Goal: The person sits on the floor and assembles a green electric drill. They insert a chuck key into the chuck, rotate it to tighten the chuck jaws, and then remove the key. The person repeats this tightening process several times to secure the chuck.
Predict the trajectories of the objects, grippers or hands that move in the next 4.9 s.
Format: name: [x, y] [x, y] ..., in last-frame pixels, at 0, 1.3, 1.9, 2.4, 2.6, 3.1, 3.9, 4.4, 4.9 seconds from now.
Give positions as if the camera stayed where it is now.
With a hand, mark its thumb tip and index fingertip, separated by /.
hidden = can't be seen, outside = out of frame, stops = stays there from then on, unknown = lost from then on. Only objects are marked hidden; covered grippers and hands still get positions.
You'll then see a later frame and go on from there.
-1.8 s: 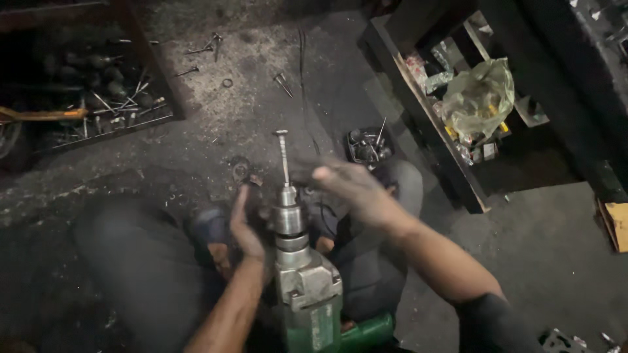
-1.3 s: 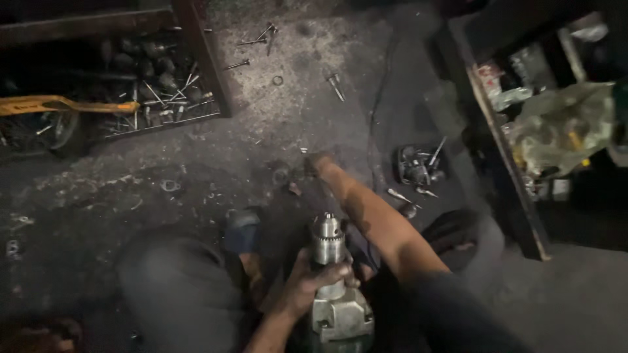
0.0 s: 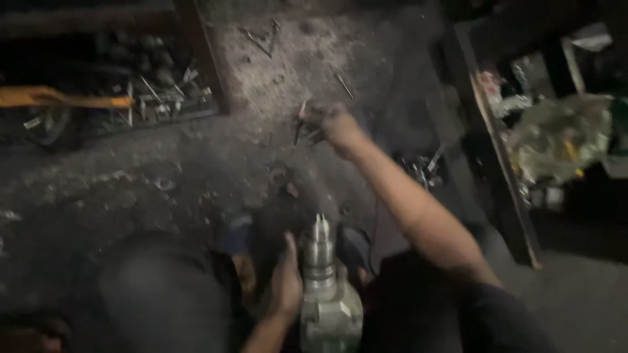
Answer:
green electric drill: [330, 309] [331, 329] [327, 317] [319, 310] [321, 321] [311, 348] [315, 352] [313, 344] [314, 346]
steel engine valve: [299, 123] [311, 184] [268, 188] [273, 198] [287, 189] [296, 198] [313, 197] [330, 205] [337, 208]
left hand: [288, 236]/[319, 244] [291, 232]/[325, 236] [315, 241]/[308, 233] [292, 230]/[299, 231] [303, 245]/[310, 246] [302, 291]/[315, 276] [315, 285]/[325, 279] [312, 280]/[323, 275] [312, 288]/[327, 281]
right hand: [307, 115]/[304, 119] outside/[369, 289] outside/[360, 347] outside/[363, 343] outside/[363, 347] [326, 197]/[325, 190] [323, 168]/[310, 166] [299, 216]/[301, 201] [310, 217]/[313, 202]

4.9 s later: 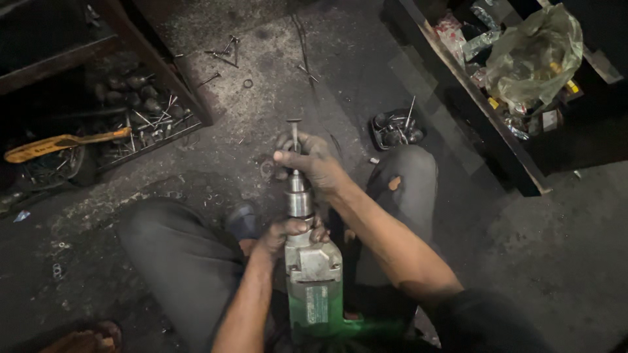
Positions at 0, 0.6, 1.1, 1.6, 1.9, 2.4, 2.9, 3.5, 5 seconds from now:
green electric drill: [314, 277] [314, 278] [315, 278] [314, 280] [316, 281] [316, 281] [316, 280] [313, 279] [324, 265]
steel engine valve: [295, 141] [299, 141] [300, 141] [301, 143] [304, 144] [303, 143] [303, 144] [313, 137] [316, 129]
small gray abrasive ring: hidden [295, 145] [295, 144] [295, 137] [297, 138] [296, 135] [297, 139] [312, 125] [330, 104]
left hand: [302, 228]/[319, 223] [302, 231]/[320, 222] [303, 234]/[322, 223] [302, 235]/[323, 226] [304, 236]/[324, 227] [309, 232]/[325, 227] [310, 228]/[323, 224] [313, 228]/[328, 228] [325, 212]/[337, 218]
right hand: [276, 156]/[281, 146] [278, 155]/[283, 147] [279, 156]/[284, 145] [281, 149]/[284, 138] [282, 150]/[285, 140] [285, 144]/[279, 127] [290, 146]/[282, 135] [294, 137]/[295, 117] [332, 96]/[301, 99]

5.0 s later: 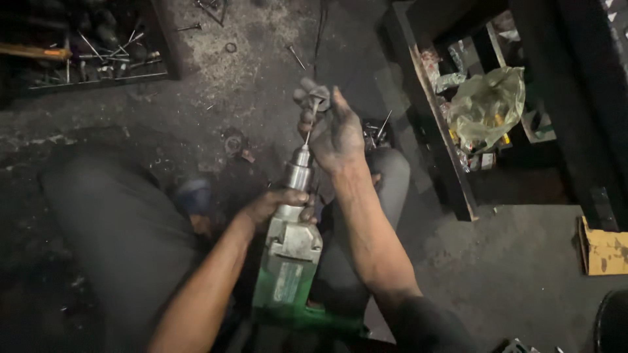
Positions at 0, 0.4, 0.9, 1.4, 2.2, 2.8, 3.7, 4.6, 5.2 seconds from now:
steel engine valve: [312, 118] [314, 116] [316, 118] [309, 121] [300, 120] [303, 119] [298, 122] stops
small gray abrasive ring: [320, 97] [322, 100] [321, 103] [320, 105] [316, 109] [314, 109] [310, 112] stops
left hand: [302, 202]/[311, 210] [301, 202]/[313, 205] [308, 199]/[315, 201] [303, 199]/[311, 205] [295, 196]/[310, 196] stops
right hand: [337, 89]/[304, 84] [343, 91]/[315, 74] [326, 95]/[325, 66] [329, 96]/[316, 97] [323, 105]/[308, 101] [321, 104]/[309, 99] [317, 107]/[308, 101] [318, 107]/[310, 102] [322, 107]/[307, 102]

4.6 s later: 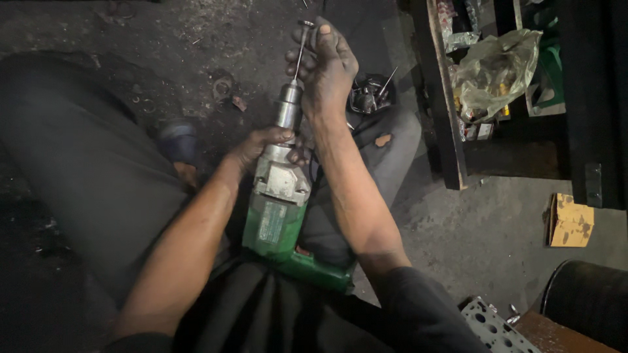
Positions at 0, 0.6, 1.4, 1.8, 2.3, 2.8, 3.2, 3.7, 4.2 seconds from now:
right hand: [327, 30]/[317, 23] [332, 32]/[314, 23] [327, 26]/[316, 16] [327, 28]/[314, 17] [312, 37]/[302, 33] [315, 32]/[305, 32] [315, 38]/[305, 35] [315, 34]/[307, 40] [316, 34]/[306, 40]

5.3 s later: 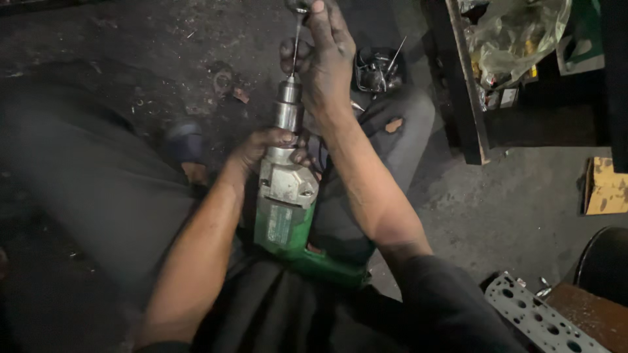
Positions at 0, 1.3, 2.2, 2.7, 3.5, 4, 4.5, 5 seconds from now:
steel engine valve: [297, 41] [303, 49] [311, 52] [315, 53] [310, 50] stops
small gray abrasive ring: [299, 5] [300, 34] [308, 36] [313, 40] [308, 41] [301, 41] [306, 42] [309, 43]
left hand: [288, 138]/[302, 142] [293, 146]/[305, 152] [297, 149]/[310, 153] [297, 151]/[309, 153] [293, 150]/[307, 155] [291, 150]/[306, 153] stops
right hand: [321, 7]/outside [286, 42]/[290, 31] [296, 43]/[299, 31] [297, 45]/[303, 34] [291, 51]/[296, 35] [283, 52]/[290, 39] [290, 47]/[292, 34] [292, 49]/[296, 35]

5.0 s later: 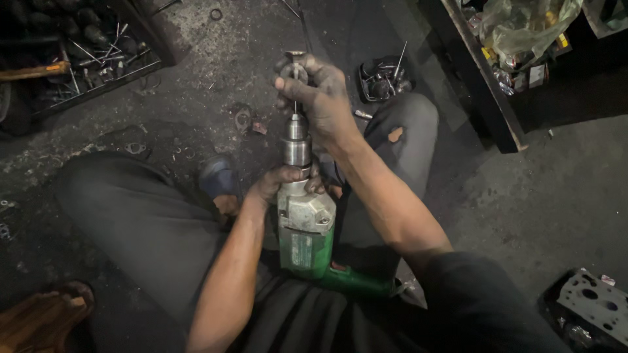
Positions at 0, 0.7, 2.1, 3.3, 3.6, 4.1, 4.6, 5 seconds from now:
steel engine valve: [295, 80] [300, 81] [309, 83] [315, 81] [311, 83] [299, 81] [295, 83] [310, 82]
small gray abrasive ring: [292, 75] [290, 77] [300, 88] [303, 62] [304, 61] [323, 56] [286, 73] [301, 67]
left hand: [296, 175]/[315, 174] [299, 176]/[318, 173] [303, 182]/[322, 180] [311, 177]/[325, 176] [311, 172]/[323, 175] [306, 164]/[316, 169] [315, 159]/[321, 166] [316, 170]/[324, 172]
right hand: [277, 84]/[279, 70] [277, 87]/[280, 71] [285, 99]/[287, 86] [289, 77]/[301, 28] [285, 67]/[292, 33] [321, 58]/[320, 47] [292, 71]/[281, 76] [287, 72]/[292, 67]

